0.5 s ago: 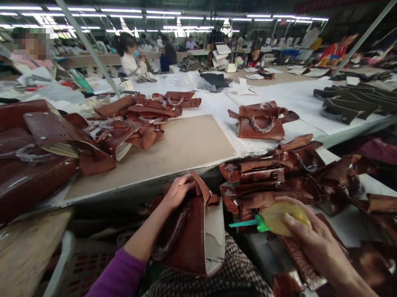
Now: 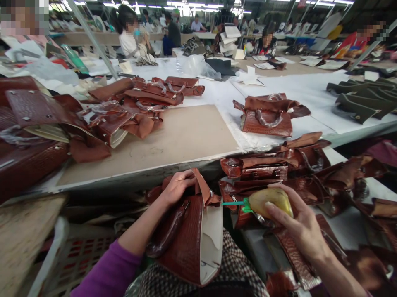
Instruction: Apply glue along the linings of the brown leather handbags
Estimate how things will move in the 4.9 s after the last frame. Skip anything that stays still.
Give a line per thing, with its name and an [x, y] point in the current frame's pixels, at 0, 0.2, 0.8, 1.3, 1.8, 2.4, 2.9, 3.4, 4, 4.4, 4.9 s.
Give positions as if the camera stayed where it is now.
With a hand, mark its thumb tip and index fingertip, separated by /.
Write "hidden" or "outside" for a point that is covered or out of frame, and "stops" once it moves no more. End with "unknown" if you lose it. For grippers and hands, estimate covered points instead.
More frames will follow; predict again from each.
yellow glue bottle with green nozzle: [269, 203] [268, 199] [268, 213] [272, 226] [274, 243] [277, 247] [284, 264] [285, 257] [288, 259] [289, 260] [294, 257]
brown leather handbag: [187, 231] [189, 232] [189, 235] [192, 233] [191, 234] [192, 233] [195, 238] [198, 240] [198, 240] [198, 240] [196, 236]
left hand: [199, 180]/[200, 183] [201, 180]/[201, 183] [204, 183]/[205, 187] [206, 184]/[206, 187] [207, 185]/[206, 188] [206, 185]/[202, 191] [199, 193]/[204, 196] [198, 196]/[203, 199] [197, 196]/[202, 198] [197, 196]/[203, 198] [189, 190]/[195, 192]
right hand: [268, 203]/[270, 190] [265, 200]/[269, 185] [262, 214]/[260, 197] [267, 229]/[266, 210] [272, 247]/[267, 222] [273, 247]/[271, 226] [279, 262]/[276, 241] [281, 255]/[281, 235] [284, 257]/[283, 238] [282, 256]/[281, 240] [299, 250]/[287, 236]

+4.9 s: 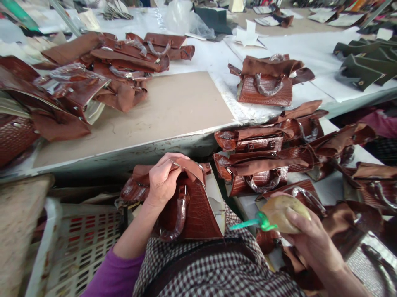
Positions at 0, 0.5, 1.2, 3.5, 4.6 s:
yellow glue bottle with green nozzle: [282, 214] [312, 203] [280, 192] [268, 197] [268, 193]
brown leather handbag: [189, 205] [179, 205] [174, 198] [185, 207] [184, 206]
left hand: [180, 162]/[187, 164] [181, 208]/[196, 198] [170, 191]/[182, 194] [200, 219]/[200, 208] [199, 216]/[200, 210]
right hand: [288, 208]/[276, 198] [319, 200]/[310, 193] [286, 190]/[281, 179] [266, 193]/[261, 184] [266, 191]/[267, 182]

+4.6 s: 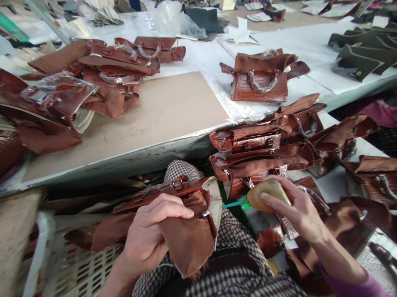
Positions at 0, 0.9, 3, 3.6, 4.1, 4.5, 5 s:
yellow glue bottle with green nozzle: [267, 196] [272, 204] [327, 222] [299, 176] [238, 159] [333, 166] [311, 214]
brown leather handbag: [174, 219] [173, 218] [211, 239] [209, 235] [201, 260] [154, 277] [181, 217]
left hand: [189, 229]/[191, 221] [185, 224]/[189, 220] [135, 207]/[135, 190] [208, 230]/[204, 206] [231, 255]/[275, 274] [130, 214]/[146, 223] [202, 163]/[204, 164]
right hand: [263, 194]/[265, 184] [275, 197]/[260, 191] [348, 218]/[299, 205] [316, 170]/[277, 171] [259, 141]/[228, 149] [382, 153]/[327, 152] [325, 211]/[307, 187]

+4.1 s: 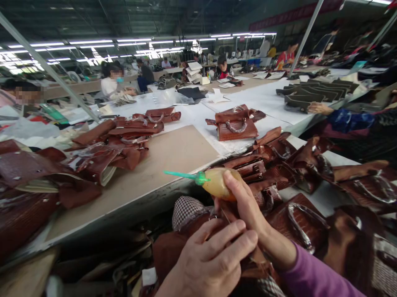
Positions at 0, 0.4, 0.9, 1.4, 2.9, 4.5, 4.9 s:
yellow glue bottle with green nozzle: [220, 183] [266, 178] [290, 219] [273, 215] [272, 226] [283, 216] [270, 215]
brown leather handbag: [208, 247] [182, 262] [193, 243] [201, 238] [200, 240] [192, 230] [193, 232]
left hand: [227, 247]/[248, 245] [165, 225]/[175, 227] [203, 193]/[205, 194] [212, 192]/[215, 193] [218, 195]/[220, 197] [191, 208]/[199, 216] [191, 216]/[200, 220]
right hand: [227, 172]/[215, 179] [280, 168]/[261, 171] [293, 213]/[282, 199] [272, 217]/[269, 198] [271, 231]/[266, 211] [283, 215]/[280, 202] [268, 217]/[268, 203]

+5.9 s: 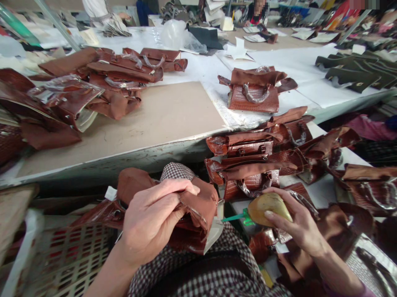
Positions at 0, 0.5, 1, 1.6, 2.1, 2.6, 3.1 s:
yellow glue bottle with green nozzle: [269, 210] [271, 213] [273, 224] [279, 243] [283, 265] [280, 243] [277, 234]
brown leather handbag: [174, 214] [172, 218] [170, 231] [168, 237] stops
left hand: [178, 197]/[191, 205] [180, 201]/[193, 210] [177, 235]/[195, 236] [182, 237]/[197, 242] [181, 236]/[195, 241] [181, 234]/[195, 239] [183, 234]/[196, 236]
right hand: [265, 210]/[266, 194] [270, 212]/[269, 197] [269, 221]/[270, 209] [277, 238]/[272, 221] [284, 255]/[271, 232] [276, 237]/[275, 222] [275, 233]/[277, 218]

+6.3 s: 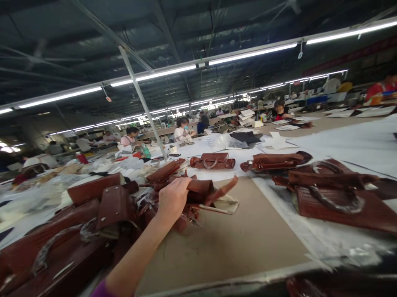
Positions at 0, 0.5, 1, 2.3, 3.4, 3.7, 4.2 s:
brown leather handbag: [202, 195] hidden hidden outside outside outside outside

